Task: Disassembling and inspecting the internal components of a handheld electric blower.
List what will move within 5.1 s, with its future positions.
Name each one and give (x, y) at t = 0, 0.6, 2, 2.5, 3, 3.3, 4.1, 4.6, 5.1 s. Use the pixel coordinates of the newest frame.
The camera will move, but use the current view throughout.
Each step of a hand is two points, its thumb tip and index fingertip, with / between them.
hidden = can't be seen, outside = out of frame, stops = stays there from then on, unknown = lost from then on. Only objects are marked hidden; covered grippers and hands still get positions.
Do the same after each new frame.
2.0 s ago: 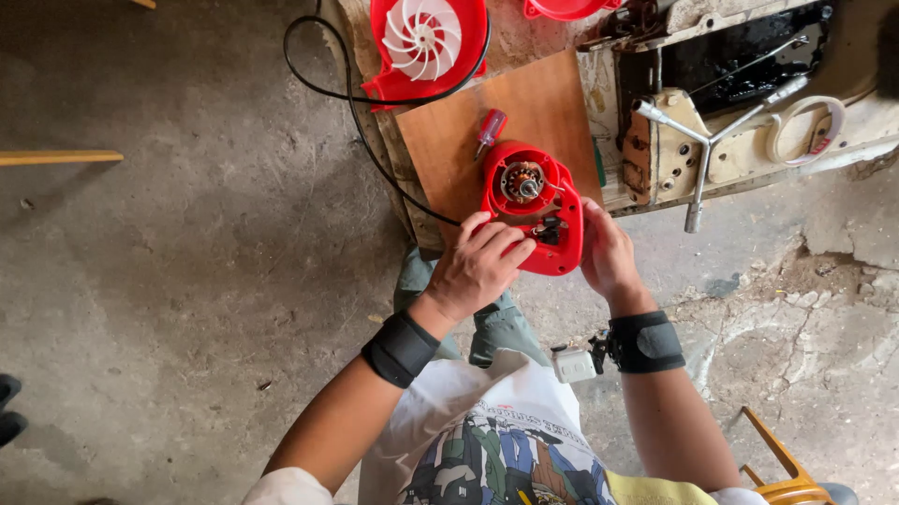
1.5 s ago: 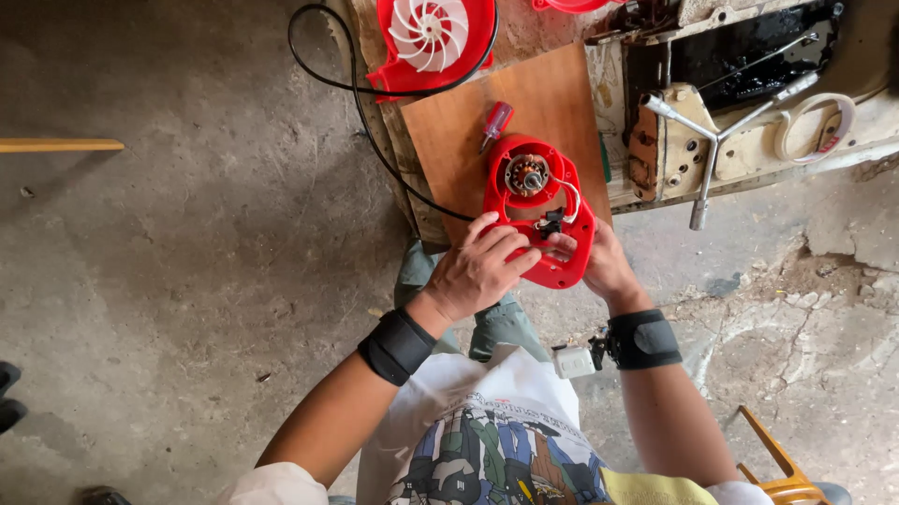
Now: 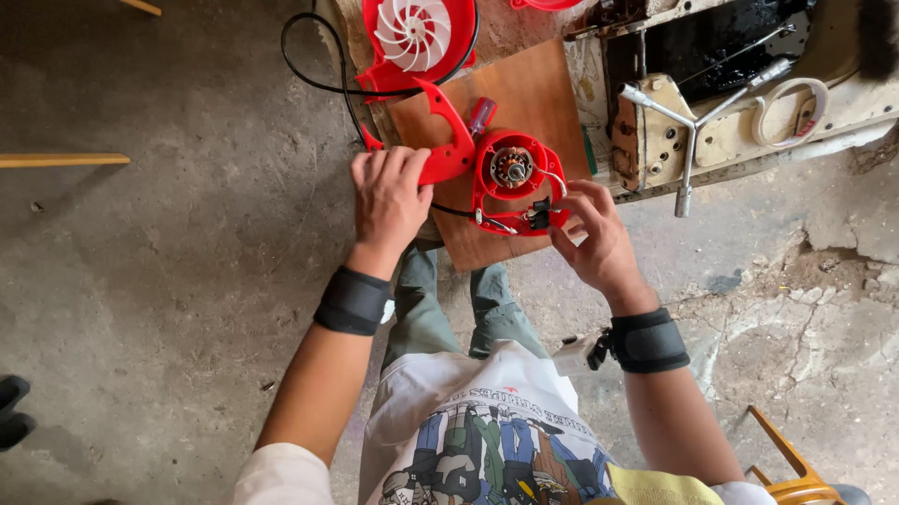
left hand: (428, 184)/(424, 149) (437, 182)/(428, 147) (527, 239)/(540, 207) (536, 239)/(536, 225) (534, 234)/(541, 204) (532, 231)/(543, 199) (531, 228)/(530, 226) (530, 232)/(534, 221) (531, 229)/(547, 197)
right hand: (551, 229)/(553, 203) (559, 215)/(562, 205) (552, 234)/(544, 215) (554, 218)/(559, 210) (552, 237)/(546, 225) (545, 241)/(541, 233) (553, 237)/(557, 224) (542, 237)/(553, 228) (544, 243)/(541, 236)

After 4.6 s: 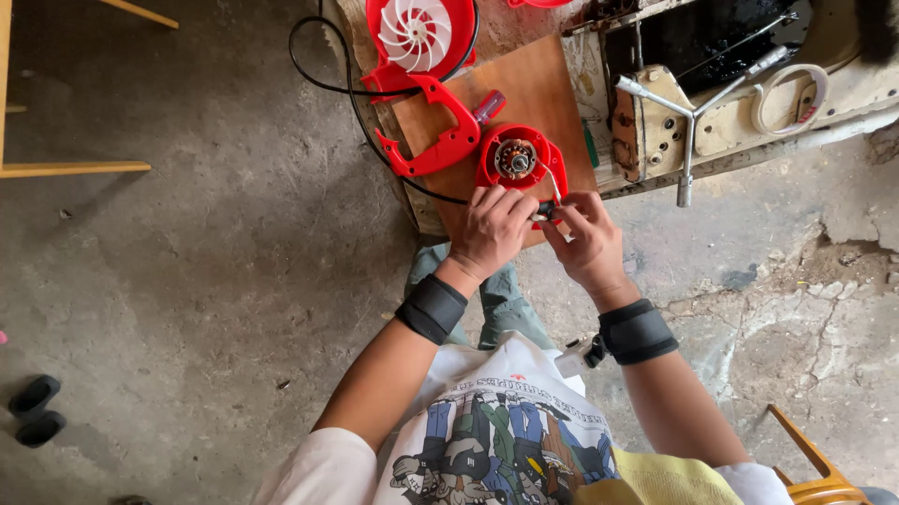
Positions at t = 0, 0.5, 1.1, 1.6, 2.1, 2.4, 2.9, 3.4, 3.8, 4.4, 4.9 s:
left hand: (529, 219)/(532, 208) (531, 216)/(545, 183) (526, 213)/(535, 197) (526, 216)/(538, 191) (529, 220)/(535, 191) (523, 220)/(534, 210) (536, 216)/(534, 195) (536, 217)/(534, 199) (536, 217)/(540, 192) (523, 218)/(532, 203) (530, 219)/(541, 185)
right hand: (542, 224)/(553, 215) (544, 230)/(540, 222) (540, 223)/(541, 212) (541, 232)/(535, 215) (545, 208)/(553, 191) (547, 197)/(553, 194) (549, 188)/(571, 172) (565, 198)/(556, 189) (564, 198)/(556, 190) (561, 200)/(554, 190) (549, 209)/(550, 188)

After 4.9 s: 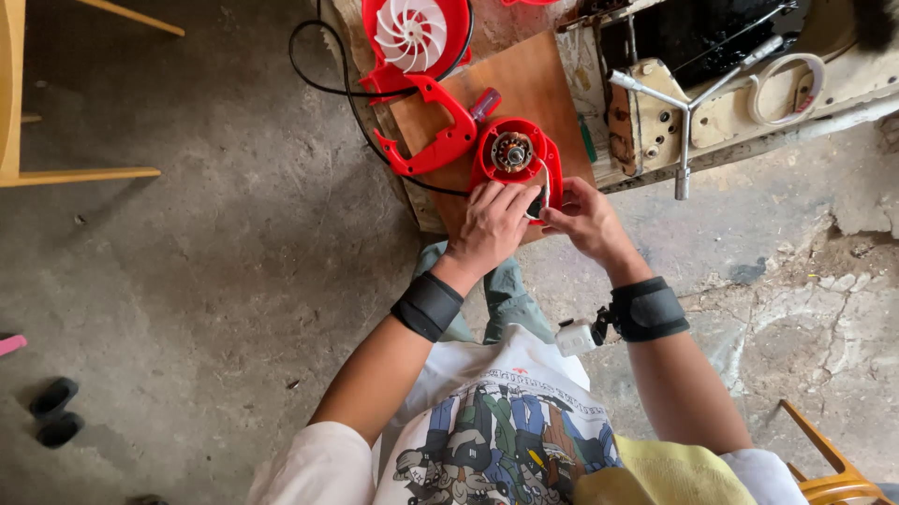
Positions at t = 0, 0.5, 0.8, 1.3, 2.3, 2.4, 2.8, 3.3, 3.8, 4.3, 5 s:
left hand: (525, 220)/(535, 187) (524, 220)/(532, 179) (523, 215)/(536, 174) (526, 221)/(536, 179) (517, 205)/(528, 188) (517, 203)/(527, 185) (509, 207)/(512, 202) (513, 204)/(515, 199) stops

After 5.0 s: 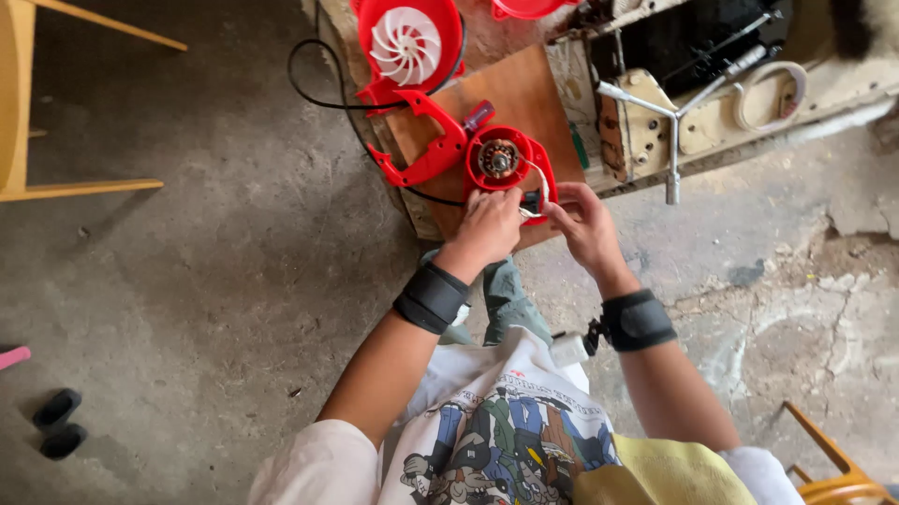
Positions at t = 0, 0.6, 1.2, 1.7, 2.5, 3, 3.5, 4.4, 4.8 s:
left hand: (519, 212)/(517, 205) (519, 213)/(522, 199) (522, 218)/(526, 185) (523, 217)/(523, 192) (522, 208)/(518, 204) (526, 203)/(520, 206) (521, 212)/(521, 205) (546, 212)/(541, 187) (540, 203)/(537, 192)
right hand: (548, 208)/(552, 193) (543, 204)/(564, 183) (533, 195)/(535, 191) (534, 198)/(534, 195) (539, 217)/(545, 190) (535, 224)/(550, 199) (541, 216)/(545, 200) (541, 215)/(548, 201) (550, 212)/(544, 192)

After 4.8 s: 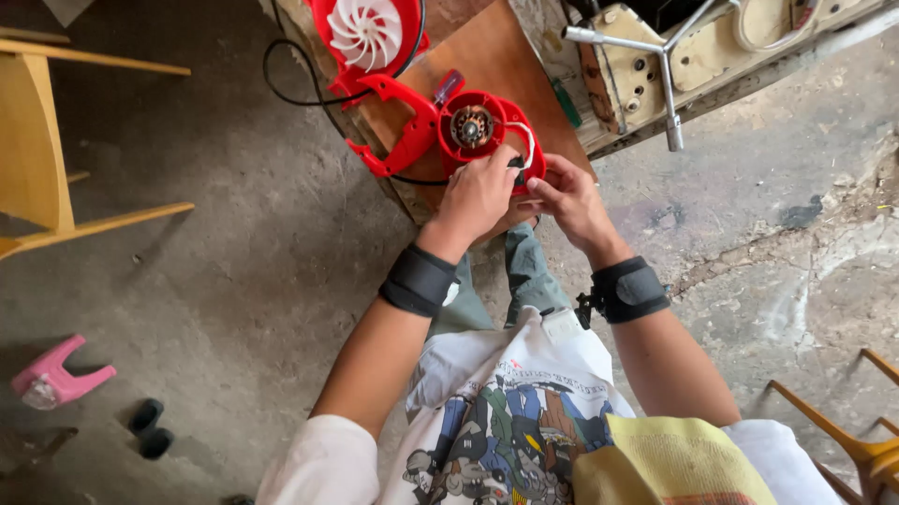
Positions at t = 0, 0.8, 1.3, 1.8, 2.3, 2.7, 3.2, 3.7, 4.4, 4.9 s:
left hand: (516, 172)/(513, 162) (517, 171)/(506, 173) (513, 168)/(505, 172) (515, 182)/(510, 162) (510, 178)/(505, 175) (514, 181)/(508, 169) (511, 182)/(515, 170) (519, 195)/(525, 185) stops
right hand: (531, 180)/(526, 161) (531, 186)/(524, 172) (531, 183)/(527, 168) (525, 180)/(532, 165) (525, 180)/(529, 165) (525, 179)/(529, 167) (524, 184)/(527, 167) (529, 181)/(529, 165) (542, 169)/(535, 169) (550, 160)/(541, 163)

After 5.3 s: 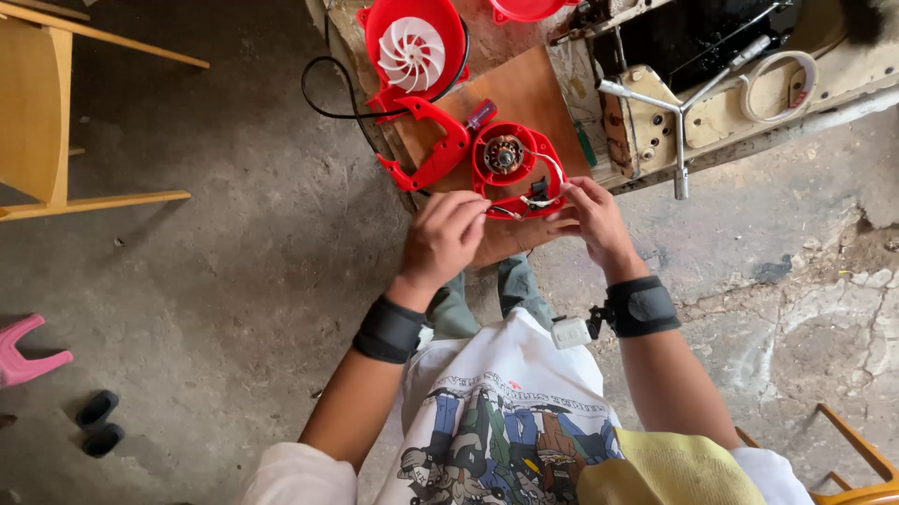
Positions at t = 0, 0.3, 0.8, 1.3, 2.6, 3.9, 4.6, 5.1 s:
red plastic handle cover: (445, 157) (445, 157) (446, 162) (491, 233) (532, 211) (539, 209) (542, 206) (528, 200)
left hand: (480, 220)/(487, 204) (409, 193)/(383, 172) (408, 173)/(411, 184) (436, 221)/(436, 226) (476, 204)/(463, 200) (487, 189)/(480, 198) (490, 180)/(476, 180) (485, 210)/(451, 179)
right hand: (568, 184)/(558, 186) (563, 192)/(558, 193) (565, 195)/(559, 197) (588, 188)/(589, 180) (540, 189)/(556, 180) (554, 183)/(552, 186) (555, 185)/(550, 178) (553, 171)/(552, 154)

